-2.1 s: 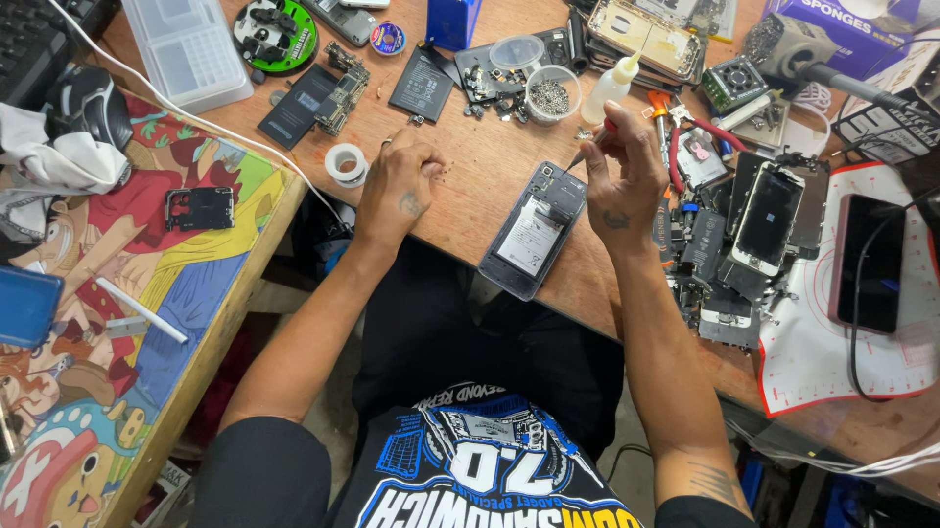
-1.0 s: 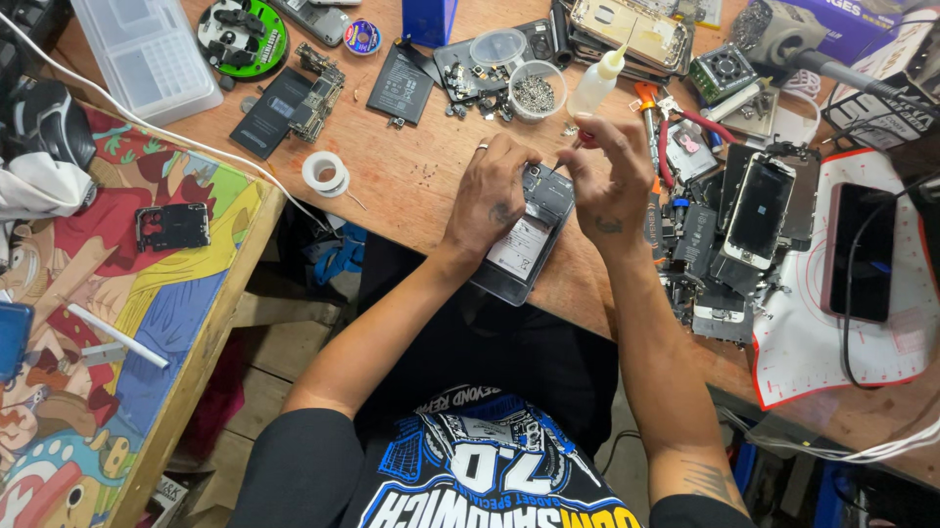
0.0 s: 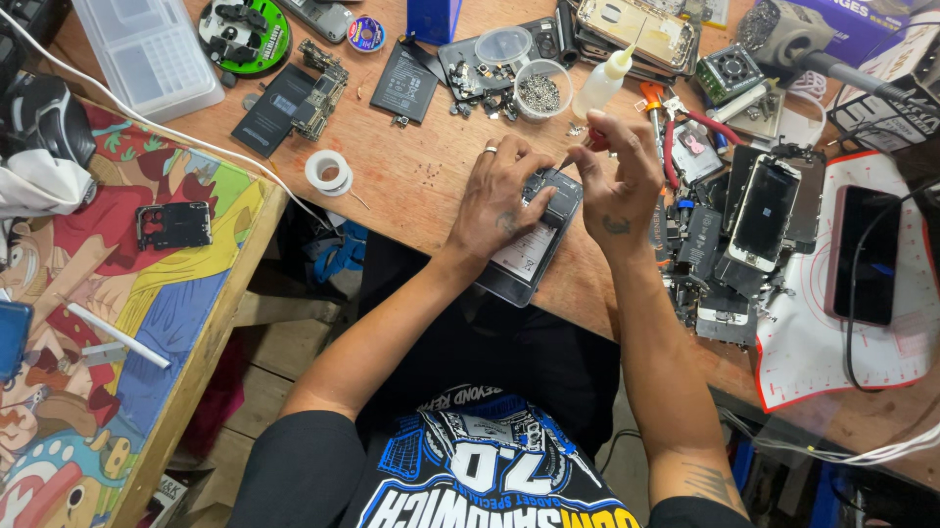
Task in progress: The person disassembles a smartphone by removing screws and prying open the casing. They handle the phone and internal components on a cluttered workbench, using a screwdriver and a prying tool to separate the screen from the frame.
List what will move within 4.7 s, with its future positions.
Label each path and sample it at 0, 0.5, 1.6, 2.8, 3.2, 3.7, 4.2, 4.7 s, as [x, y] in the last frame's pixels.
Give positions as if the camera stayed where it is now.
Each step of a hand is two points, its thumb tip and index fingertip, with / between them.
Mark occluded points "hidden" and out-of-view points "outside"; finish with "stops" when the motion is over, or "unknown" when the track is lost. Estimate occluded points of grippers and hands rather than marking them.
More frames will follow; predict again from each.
red-handled precision screwdriver: [586, 145] [592, 140] [594, 143] [590, 156] stops
left hand: [553, 196]/[552, 162] [554, 195]/[551, 163] [456, 163]/[457, 156] [533, 177]/[551, 170] [540, 184]/[553, 171] [540, 186]/[553, 171] [540, 185]/[555, 174] [552, 189]/[555, 176]
right hand: [571, 150]/[593, 111] [583, 143]/[606, 104] [594, 147]/[630, 109] [585, 154]/[601, 112] [577, 160]/[598, 125] [578, 167]/[591, 122] [573, 171]/[588, 134] [588, 158]/[604, 115]

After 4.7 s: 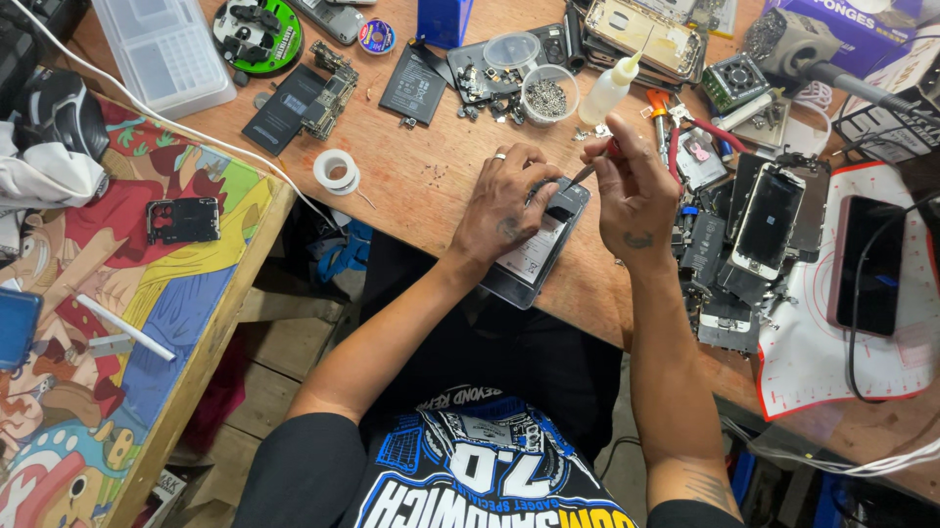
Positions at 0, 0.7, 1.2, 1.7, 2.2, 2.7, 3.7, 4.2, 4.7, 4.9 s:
red-handled precision screwdriver: [598, 160] [593, 161] [593, 162] [595, 159] [593, 161] [599, 162] [580, 178] [579, 168] stops
left hand: [556, 189]/[558, 176] [551, 211]/[557, 175] [553, 210]/[556, 176] [550, 211]/[556, 175] [552, 213]/[556, 174] [548, 216]/[555, 173] stops
right hand: [592, 158]/[608, 115] [582, 166]/[602, 119] [586, 163]/[603, 121] [586, 162]/[604, 120] [582, 171]/[599, 129] [601, 159]/[617, 121] [566, 186]/[576, 157] [572, 180]/[580, 141] [562, 179]/[574, 141] [555, 190]/[573, 143]

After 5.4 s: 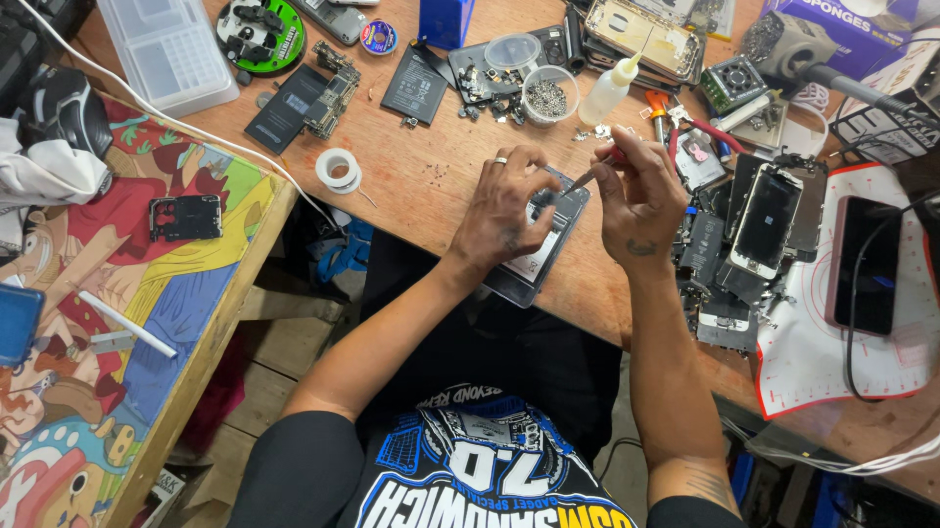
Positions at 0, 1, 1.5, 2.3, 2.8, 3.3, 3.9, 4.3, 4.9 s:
smartphone with back cover removed: [536, 242] [535, 233] [526, 219] [510, 209] [548, 252] [547, 242] stops
red-handled precision screwdriver: [595, 172] [609, 162] [653, 152] [660, 151] [658, 153] [651, 154] stops
left hand: [549, 209]/[553, 190] [558, 266]/[528, 212] [530, 230]/[521, 220] [501, 219]/[495, 183] [550, 274]/[554, 266] [541, 279]/[557, 268] [553, 279]/[554, 264] [537, 185]/[530, 181] [520, 145]/[510, 148]
right hand: [592, 168]/[614, 131] [602, 161]/[623, 129] [657, 147]/[698, 119] [668, 147]/[711, 121] [652, 150]/[710, 117] [642, 149]/[693, 113] stops

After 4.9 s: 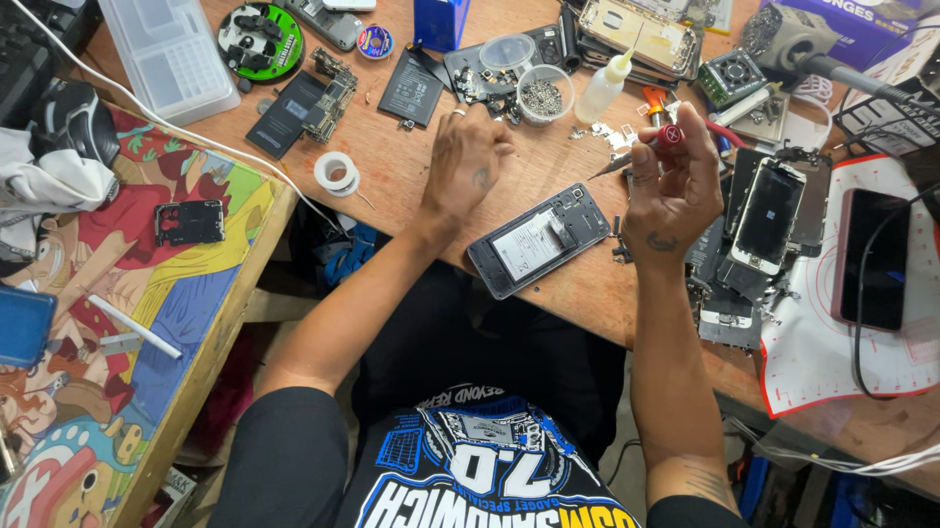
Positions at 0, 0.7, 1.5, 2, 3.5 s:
smartphone with back cover removed: [539, 241] [539, 241] [539, 241] [519, 217] [516, 215]
red-handled precision screwdriver: [643, 150] [642, 151] [647, 159] [625, 199] [594, 197]
left hand: [516, 144]/[505, 147] [445, 145]/[435, 150] [558, 246]/[547, 188] [549, 249]/[540, 191] [547, 248]/[544, 193]
right hand: [638, 145]/[684, 109] [637, 148]/[682, 110] [640, 150]/[675, 115] [620, 198]/[644, 168] [578, 206]/[600, 173]

